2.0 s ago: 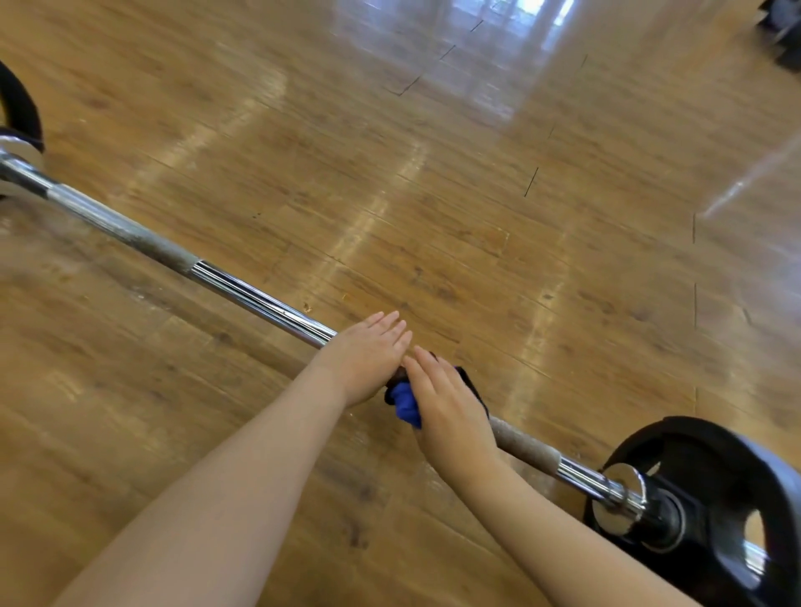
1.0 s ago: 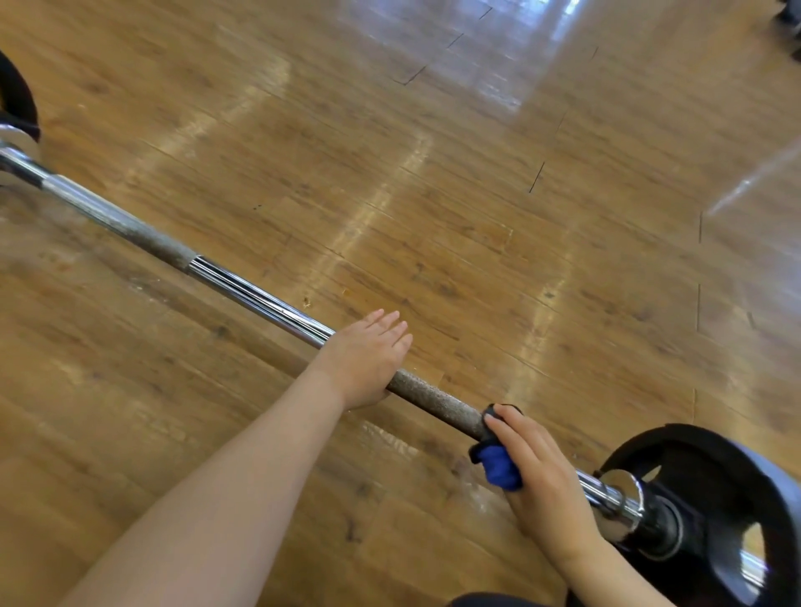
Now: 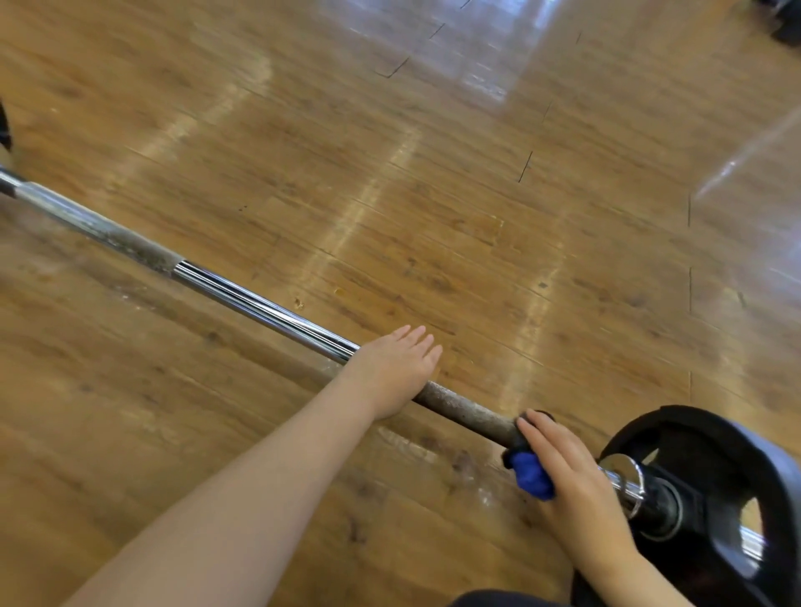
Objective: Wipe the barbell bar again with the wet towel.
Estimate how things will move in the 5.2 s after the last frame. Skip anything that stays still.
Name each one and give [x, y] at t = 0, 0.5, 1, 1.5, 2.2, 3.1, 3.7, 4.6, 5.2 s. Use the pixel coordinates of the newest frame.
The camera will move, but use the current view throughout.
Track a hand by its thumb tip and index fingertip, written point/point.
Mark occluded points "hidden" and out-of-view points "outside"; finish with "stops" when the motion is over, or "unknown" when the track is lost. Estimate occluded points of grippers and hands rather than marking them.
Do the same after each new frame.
blue and dark gray towel: [529, 466] [526, 467] [451, 412] [520, 443] [479, 433] [416, 404] [389, 410] [437, 416] [409, 404]
left hand: [410, 358]/[450, 329] [411, 357]/[451, 328] [422, 358]/[449, 328] [411, 357]/[451, 324] [409, 362]/[449, 331] [350, 343]/[355, 335] [345, 361]/[356, 333] [361, 337]/[386, 304] [382, 367]/[383, 303]
right hand: [528, 486]/[520, 419] [533, 493]/[517, 422] [412, 447]/[434, 378] [509, 477]/[516, 414] [480, 469]/[480, 412] [420, 433]/[411, 375] [393, 435]/[373, 369] [451, 451]/[418, 406] [429, 433]/[391, 388]

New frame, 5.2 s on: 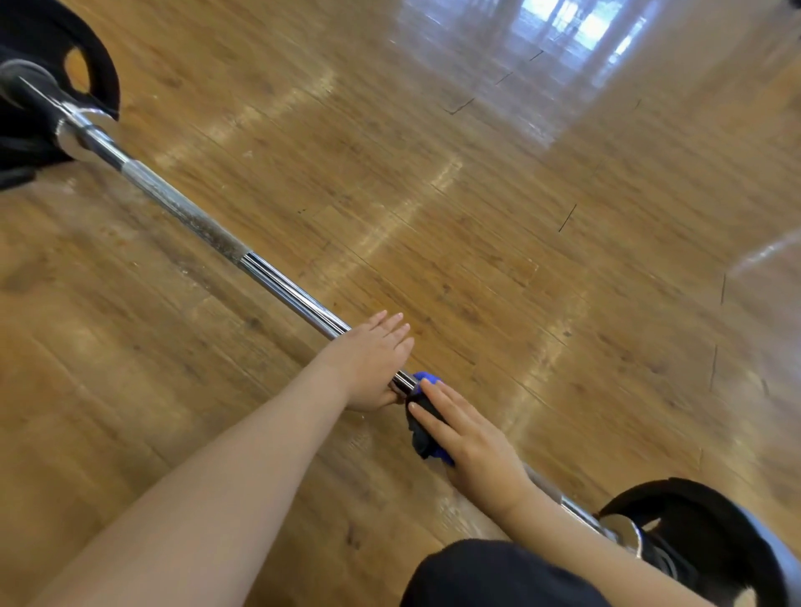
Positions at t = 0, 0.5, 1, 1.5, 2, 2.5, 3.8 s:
blue and dark gray towel: [427, 423] [455, 431] [483, 458] [417, 409] [543, 507] [432, 423] [438, 423]
right hand: [439, 455]/[414, 405] [447, 470]/[447, 396] [486, 484]/[483, 427] [424, 453]/[421, 382] [541, 530]/[535, 459] [445, 464]/[431, 395] [446, 470]/[434, 399]

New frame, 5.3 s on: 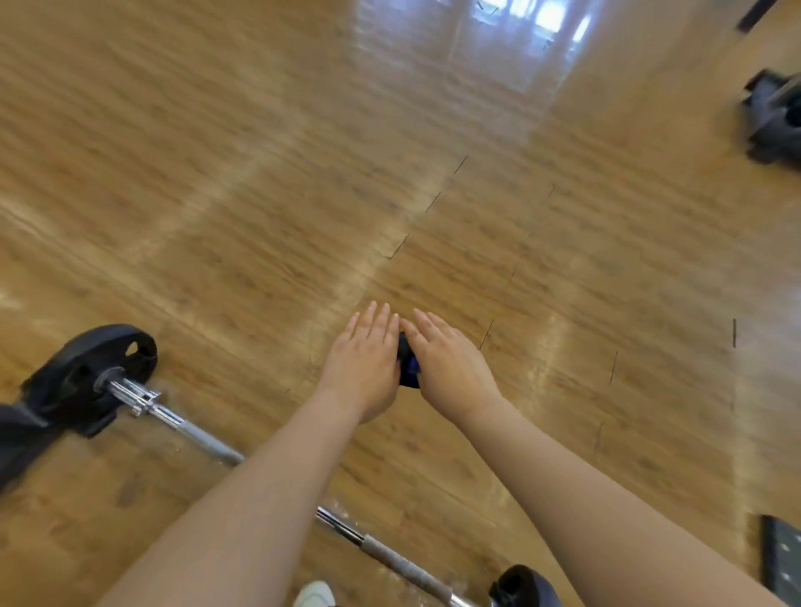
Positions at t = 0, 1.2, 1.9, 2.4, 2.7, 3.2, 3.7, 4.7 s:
blue and dark gray towel: [408, 362] [230, 8] outside outside outside outside hidden hidden
left hand: [401, 346]/[395, 299] outside outside outside outside unknown
right hand: [416, 349]/[401, 301] outside outside outside outside unknown

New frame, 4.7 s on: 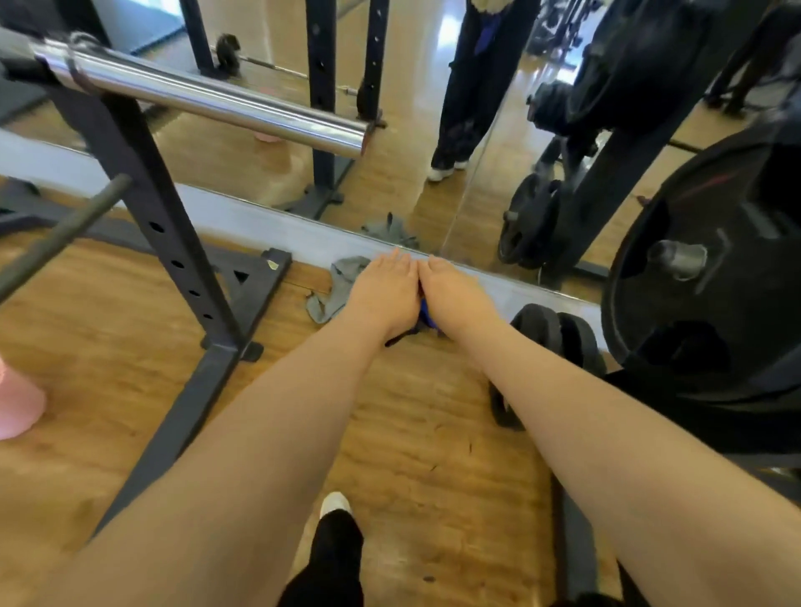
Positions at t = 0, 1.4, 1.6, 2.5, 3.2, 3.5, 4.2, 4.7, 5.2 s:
blue and dark gray towel: [423, 318] [336, 120] [309, 100] [135, 30] outside outside outside outside outside
left hand: [418, 285]/[415, 248] [318, 95]/[297, 76] [286, 76]/[258, 55] [96, 1]/outside outside outside outside outside outside
right hand: [424, 281]/[416, 263] [317, 94]/[305, 92] [280, 69]/[260, 60] [95, 0]/outside outside outside outside outside outside

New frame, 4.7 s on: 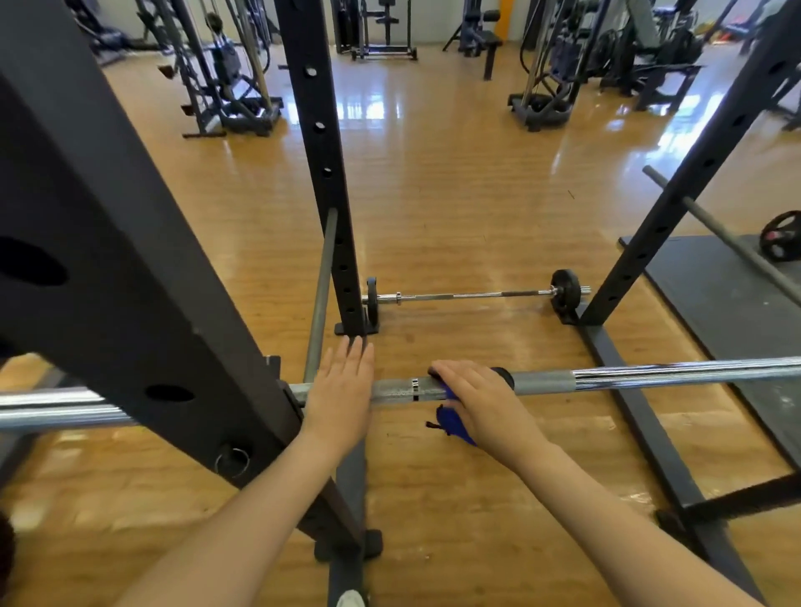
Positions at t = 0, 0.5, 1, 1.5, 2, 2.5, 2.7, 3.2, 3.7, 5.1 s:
blue and dark gray towel: [457, 408] [545, 406] [533, 416] [547, 406] [520, 394] [565, 396] [532, 424] [521, 420] [524, 422] [504, 422]
left hand: [369, 389]/[371, 332] [405, 376]/[427, 326] [385, 412]/[401, 351] [385, 375]/[422, 334] [396, 416]/[409, 350] [386, 412]/[404, 351] [383, 414]/[403, 353] [395, 374]/[423, 336] [399, 388]/[423, 336] [386, 424]/[400, 359]
right hand: [450, 406]/[433, 366] [536, 380]/[524, 359] [546, 390]/[537, 342] [557, 388]/[543, 360] [521, 396]/[509, 363] [501, 395]/[502, 367] [531, 391]/[515, 367] [528, 392]/[514, 369] [534, 392]/[518, 369] [526, 400]/[511, 371]

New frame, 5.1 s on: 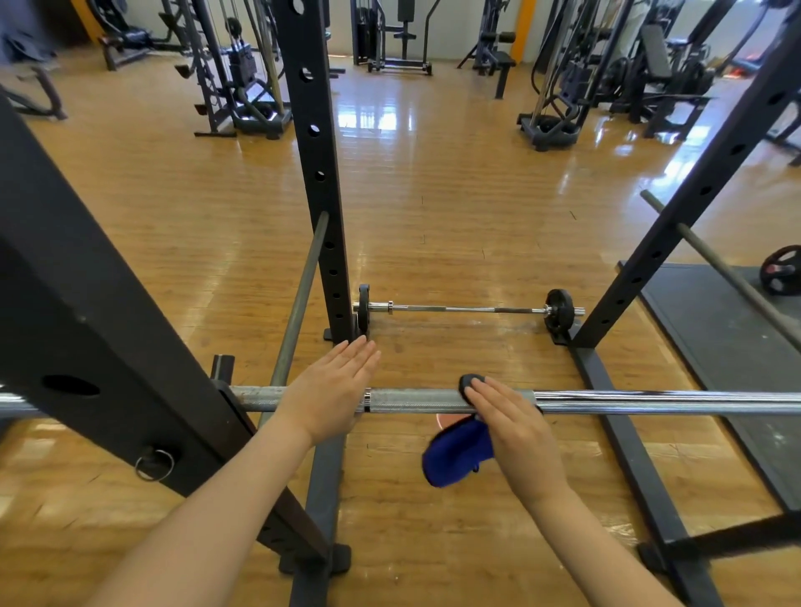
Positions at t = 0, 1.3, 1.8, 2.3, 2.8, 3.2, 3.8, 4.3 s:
blue and dark gray towel: [461, 441] [452, 426] [450, 427] [448, 428] [472, 425] [478, 418] [467, 443] [471, 438]
left hand: [340, 434]/[360, 367] [358, 383]/[382, 336] [354, 394]/[386, 349] [378, 398]/[386, 340] [360, 387]/[385, 340] [360, 386]/[370, 362] [352, 393]/[376, 351] [368, 395]/[391, 338]
right hand: [486, 419]/[471, 388] [430, 403]/[446, 373] [447, 435]/[453, 391] [444, 429]/[446, 392] [449, 425]/[459, 387] [454, 423]/[446, 390] [479, 415]/[462, 385] [500, 428]/[482, 389]

